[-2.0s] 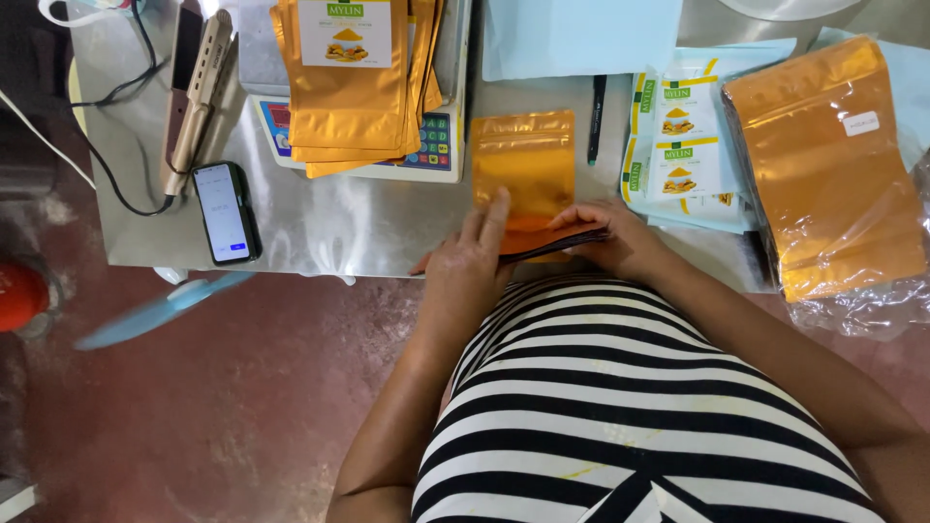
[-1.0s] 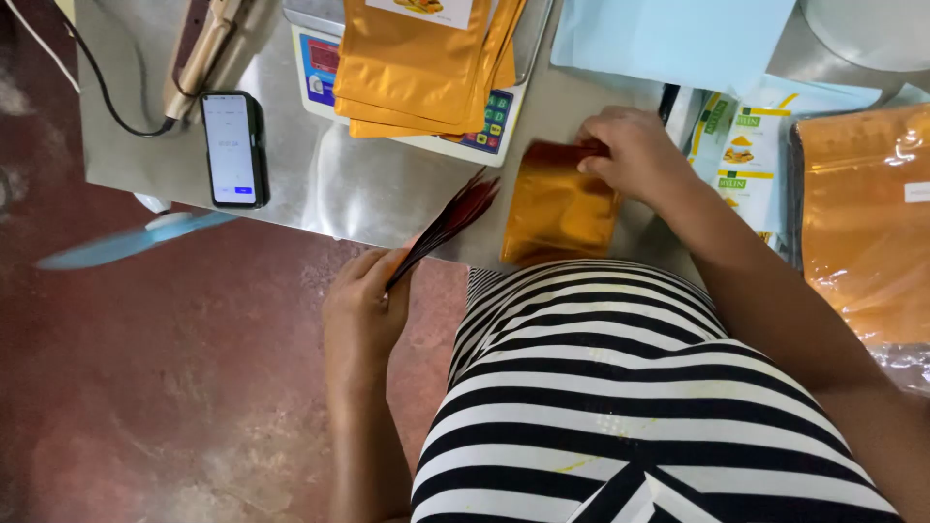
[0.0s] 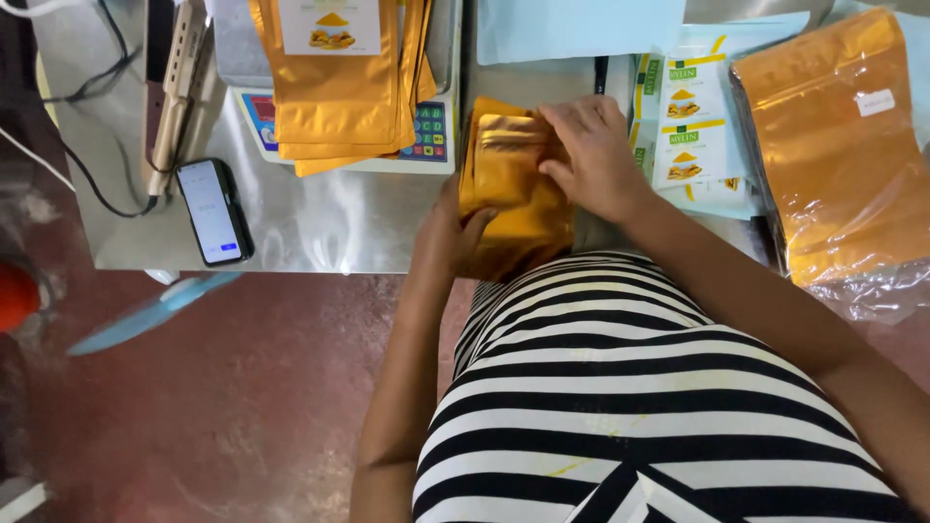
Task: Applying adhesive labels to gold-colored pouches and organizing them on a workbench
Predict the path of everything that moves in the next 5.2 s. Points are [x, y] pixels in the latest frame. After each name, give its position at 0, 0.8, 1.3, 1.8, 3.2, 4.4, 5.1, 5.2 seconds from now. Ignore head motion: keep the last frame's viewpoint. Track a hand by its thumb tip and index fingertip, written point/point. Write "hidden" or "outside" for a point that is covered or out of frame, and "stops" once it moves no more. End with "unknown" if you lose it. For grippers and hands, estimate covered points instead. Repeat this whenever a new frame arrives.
stack of blank gold pouches: [501, 196] [503, 211] [514, 231] [524, 182] [551, 176] stops
single gold pouch: [520, 192] hidden hidden [526, 182] [551, 176] stops
pale blue label backing sheet: [697, 116] [697, 116] [697, 116] [697, 116] [714, 110] [771, 100] [891, 105] [885, 108]
white and yellow adhesive label: [689, 154] [689, 154] [689, 154] hidden [718, 155] [746, 154] [769, 128] [764, 132]
left hand: [490, 210]/[465, 174] [467, 252]/[426, 204] [474, 269]/[468, 241] [509, 217]/[487, 213] [686, 181]/[674, 166] [703, 181]/[717, 163] [764, 191]/[754, 169] [750, 189]/[742, 170]
right hand: [540, 166]/[540, 106] [535, 216]/[536, 167] [524, 234]/[526, 200] [663, 151]/[704, 84] [771, 156]/[761, 150] [795, 164]/[741, 172] [767, 172]/[754, 149] [765, 171]/[755, 144]

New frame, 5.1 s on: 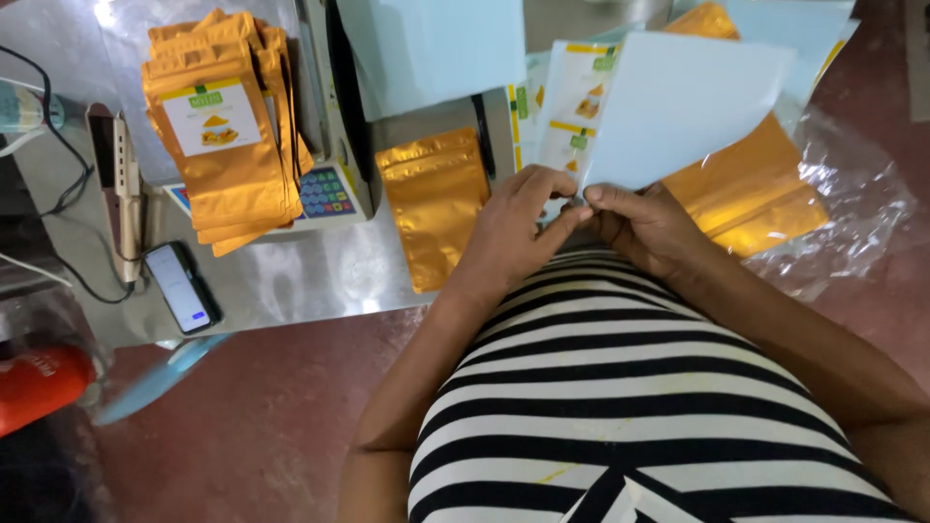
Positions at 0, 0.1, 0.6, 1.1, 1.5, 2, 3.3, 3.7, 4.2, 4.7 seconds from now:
pale blue label backing sheet: [668, 113] [662, 117] [601, 106] [642, 91] stops
white and yellow adhesive label: [570, 153] [565, 158] [475, 184] [355, 254] [334, 259] [339, 269] [444, 196] [430, 230] [432, 225] [432, 204]
left hand: [582, 209]/[571, 189] [572, 208]/[564, 191] [427, 209]/[423, 212] [338, 287]/[336, 284] [323, 291]/[318, 288] [337, 299]/[332, 297] [400, 232]/[379, 210] [393, 233]/[395, 217] [395, 222]/[400, 226] [398, 202]/[401, 203]
right hand: [584, 189]/[577, 168] [575, 191]/[570, 165] [638, 155]/[643, 128] [643, 156]/[635, 203] [451, 236]/[443, 222] [439, 249]/[422, 221] [478, 196]/[491, 208] [460, 225]/[467, 225] [462, 218]/[470, 222] [467, 190]/[472, 196]

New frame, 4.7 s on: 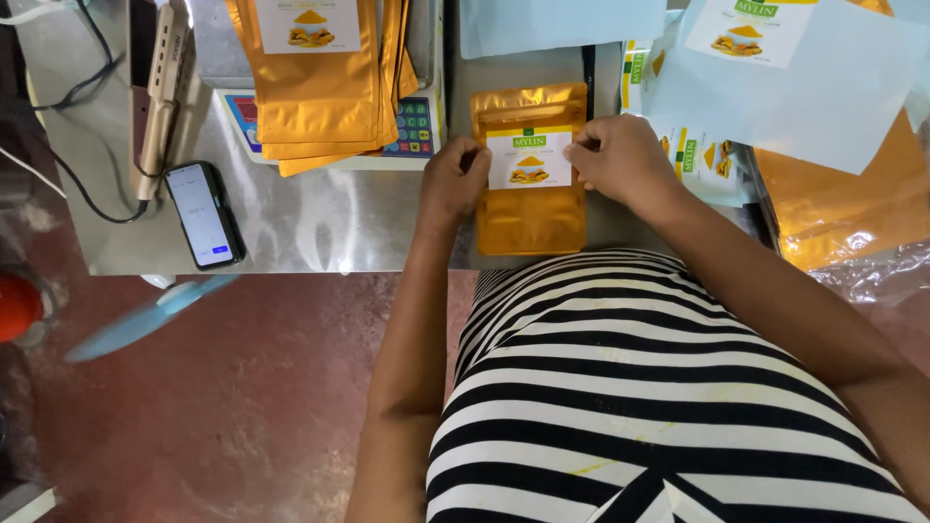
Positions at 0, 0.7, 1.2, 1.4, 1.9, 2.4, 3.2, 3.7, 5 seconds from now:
left hand: [487, 152]/[485, 155] [491, 152]/[486, 155] [493, 150]/[488, 155] [493, 150]/[486, 155] [494, 150]/[487, 154] [493, 150]/[486, 155] [497, 149]/[487, 154] [516, 152]/[485, 153] [482, 188]/[494, 145]
right hand: [574, 148]/[575, 157] [573, 145]/[572, 147] [574, 142]/[573, 148] [575, 143]/[574, 150] [573, 142]/[576, 154] [572, 139]/[576, 151] [569, 143]/[577, 152] [552, 158]/[559, 145] [546, 196]/[541, 152]

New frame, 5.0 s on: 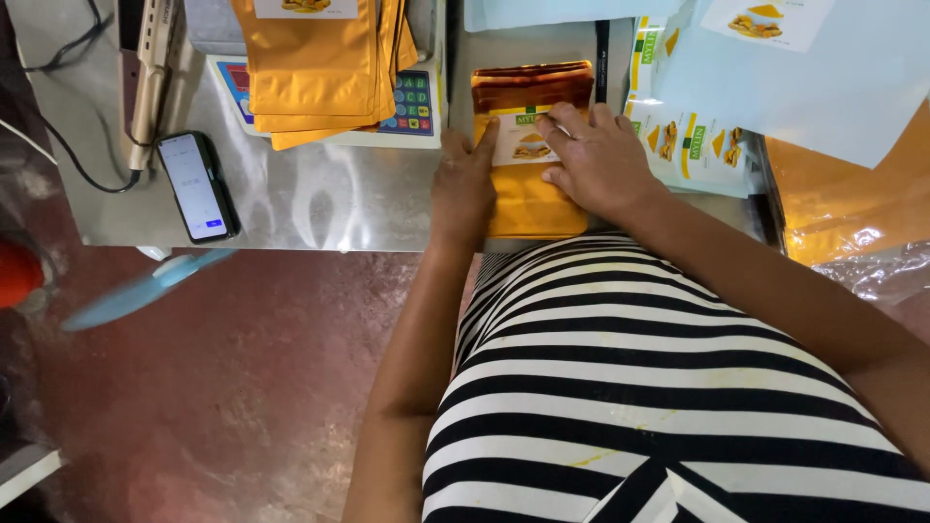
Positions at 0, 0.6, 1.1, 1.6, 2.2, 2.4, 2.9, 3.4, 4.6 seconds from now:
left hand: [481, 166]/[495, 122] [508, 189]/[515, 149] [551, 163]/[555, 130] [552, 177]/[572, 137] [495, 193]/[508, 177] [483, 197]/[494, 174] [509, 181]/[506, 141] [517, 155]/[513, 123] [490, 179]/[466, 148]
right hand: [547, 176]/[543, 131] [576, 192]/[557, 149] [585, 201]/[583, 151] [588, 203]/[583, 149] [596, 204]/[584, 147] [598, 202]/[582, 145] [600, 194]/[583, 146] [580, 177]/[592, 163] [585, 150]/[591, 148]

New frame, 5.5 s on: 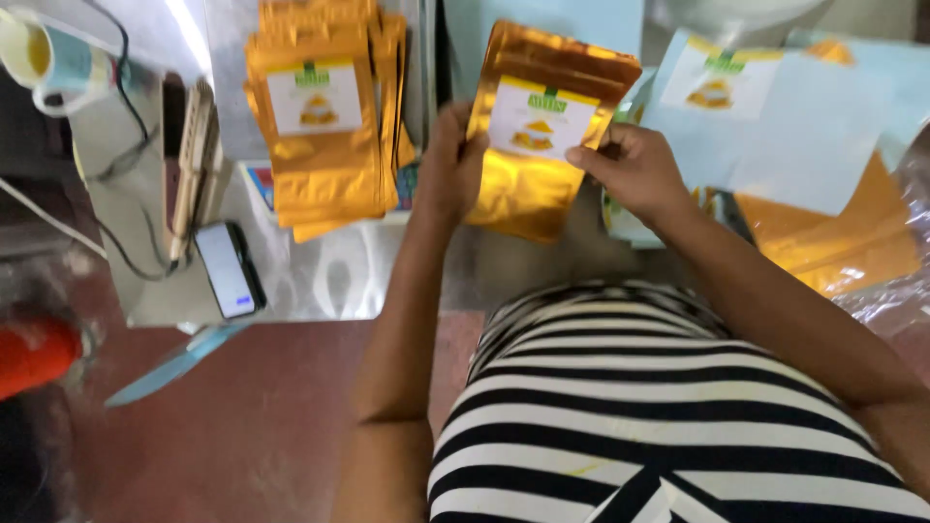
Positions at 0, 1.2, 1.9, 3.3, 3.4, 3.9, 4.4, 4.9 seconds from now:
stack of blank gold pouches: [543, 134] [530, 50] stops
single gold pouch: [543, 134] [493, 223] [484, 221] [505, 244] [506, 243] [500, 250] [406, 281] [369, 272]
white and yellow adhesive label: [541, 121] hidden hidden [505, 235] [506, 236] [501, 247] [406, 272] [373, 266]
digital weighing scale: [323, 113] [323, 113] [323, 113] [323, 113] [323, 113] [323, 113] [325, 108] [294, 79]
left hand: [486, 126]/[482, 101] [504, 256]/[491, 216] [493, 258]/[481, 226] [476, 273]/[451, 242] [491, 279]/[453, 242] [444, 263]/[448, 247] [345, 262]/[349, 261] [318, 233]/[318, 237]
right hand: [573, 148]/[594, 158] [543, 300]/[518, 253] [686, 283]/[670, 267] [659, 281]/[645, 268] [647, 279]/[632, 266] [577, 267]/[564, 252] [420, 199]/[426, 134] [396, 173]/[397, 111]

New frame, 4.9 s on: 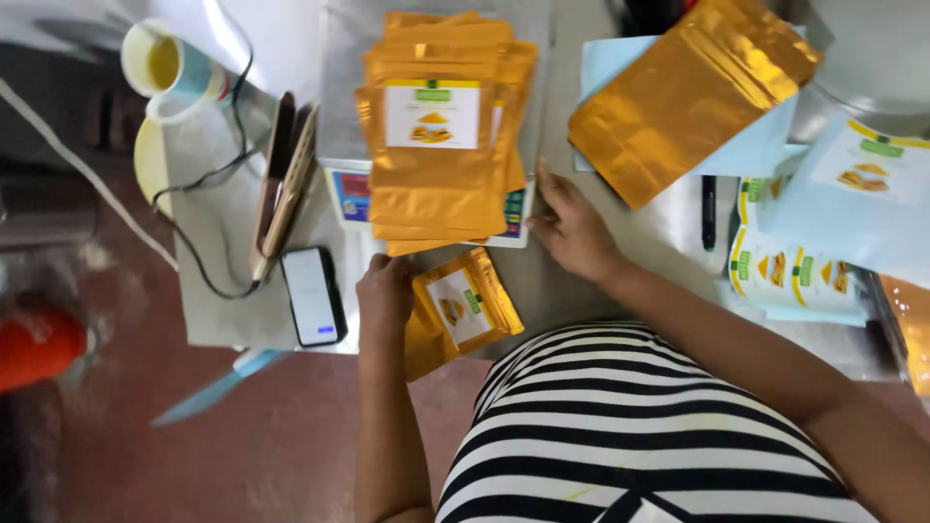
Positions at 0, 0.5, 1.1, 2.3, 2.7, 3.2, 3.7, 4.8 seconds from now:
stack of blank gold pouches: [692, 99] [692, 99] [683, 111] [669, 293] [690, 287] [752, 311] stops
pale blue label backing sheet: [857, 203] [857, 203] [857, 203] [857, 203] [857, 203] [857, 203] [877, 208] outside
digital weighing scale: [433, 119] [411, 100] stops
left hand: [410, 269]/[410, 273] [409, 268]/[405, 261] [469, 318]/[466, 312] [613, 304]/[585, 267] [633, 295]/[576, 243] [671, 311]/[663, 274] [822, 333]/[843, 318] outside
right hand: [525, 221]/[539, 161] [553, 191]/[568, 139] [752, 105]/[775, 77] [685, 284]/[711, 232] [685, 287]/[728, 220] [837, 298]/[826, 289] outside outside

